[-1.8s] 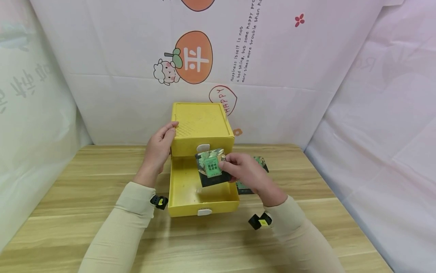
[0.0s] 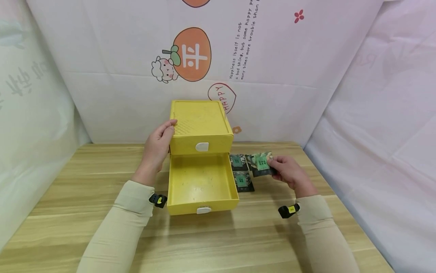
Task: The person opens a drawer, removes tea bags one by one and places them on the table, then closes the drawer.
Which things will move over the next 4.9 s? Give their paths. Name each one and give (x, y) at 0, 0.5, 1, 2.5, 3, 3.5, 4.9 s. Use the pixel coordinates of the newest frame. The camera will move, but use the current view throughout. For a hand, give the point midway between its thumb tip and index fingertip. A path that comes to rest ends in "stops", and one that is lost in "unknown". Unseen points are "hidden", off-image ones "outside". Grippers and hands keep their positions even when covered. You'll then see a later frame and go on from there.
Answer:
green and black tea bag: (262, 165) (263, 173) (262, 178) stops
right hand: (272, 164) (272, 171) (272, 177) (276, 181) (275, 181) (272, 182) (273, 172)

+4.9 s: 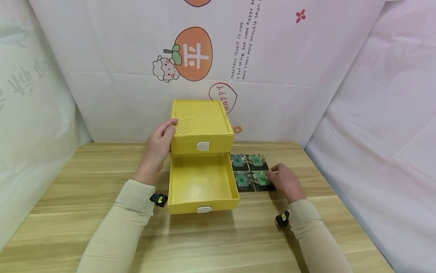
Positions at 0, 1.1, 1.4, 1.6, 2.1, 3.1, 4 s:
right hand: (274, 172) (245, 160) (233, 169) (226, 177) (208, 198) (207, 208) (207, 205)

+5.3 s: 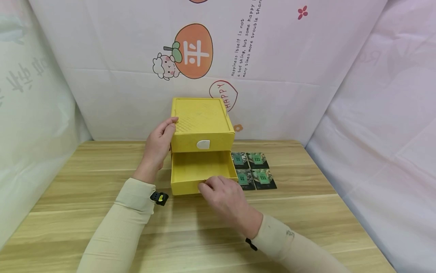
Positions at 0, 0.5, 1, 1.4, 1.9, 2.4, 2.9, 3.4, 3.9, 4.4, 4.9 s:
yellow drawer with white handle: (203, 174) (203, 169) (202, 165) (202, 163) (201, 162) stops
right hand: (207, 185) (207, 179) (207, 172) (206, 167) (206, 162) (206, 159) (205, 158) (205, 158) (205, 159) (206, 167) (206, 173)

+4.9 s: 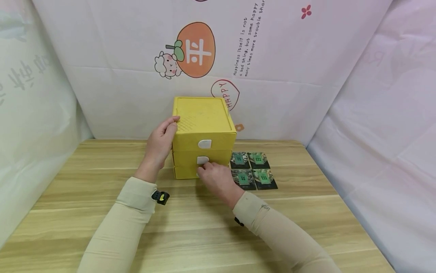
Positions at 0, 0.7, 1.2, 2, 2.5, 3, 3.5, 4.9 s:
yellow drawer with white handle: (200, 173) (201, 173) (200, 172) (201, 173) (201, 175) (202, 178) (203, 181) (203, 187)
right hand: (207, 172) (207, 173) (207, 173) (208, 174) (209, 178) (209, 181) (211, 186) (216, 201)

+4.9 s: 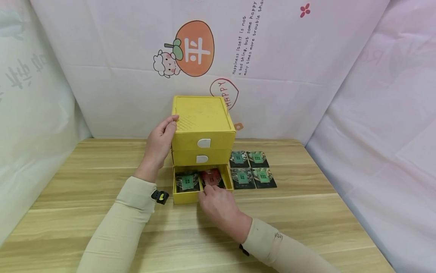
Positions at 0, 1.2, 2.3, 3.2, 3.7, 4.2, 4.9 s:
yellow drawer with white handle: (202, 186) (203, 191) (203, 195) stops
red and black tea bag: (213, 179) (213, 179) (213, 179) (213, 179) (213, 179) (213, 179) (212, 195)
right hand: (215, 199) (215, 208) (213, 214) (210, 217) (207, 204) (209, 192) (211, 193)

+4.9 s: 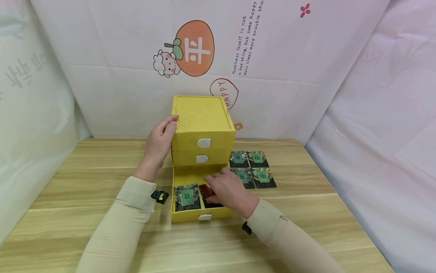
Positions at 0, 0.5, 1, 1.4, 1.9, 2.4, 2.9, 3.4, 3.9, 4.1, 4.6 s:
red and black tea bag: (212, 195) (212, 195) (212, 195) (214, 195) (214, 195) (214, 195) (213, 193) (213, 189) (215, 182) (218, 180) (229, 177)
right hand: (210, 193) (213, 196) (214, 198) (215, 198) (217, 198) (215, 198) (215, 192) (213, 183) (218, 172) (222, 168) (236, 167)

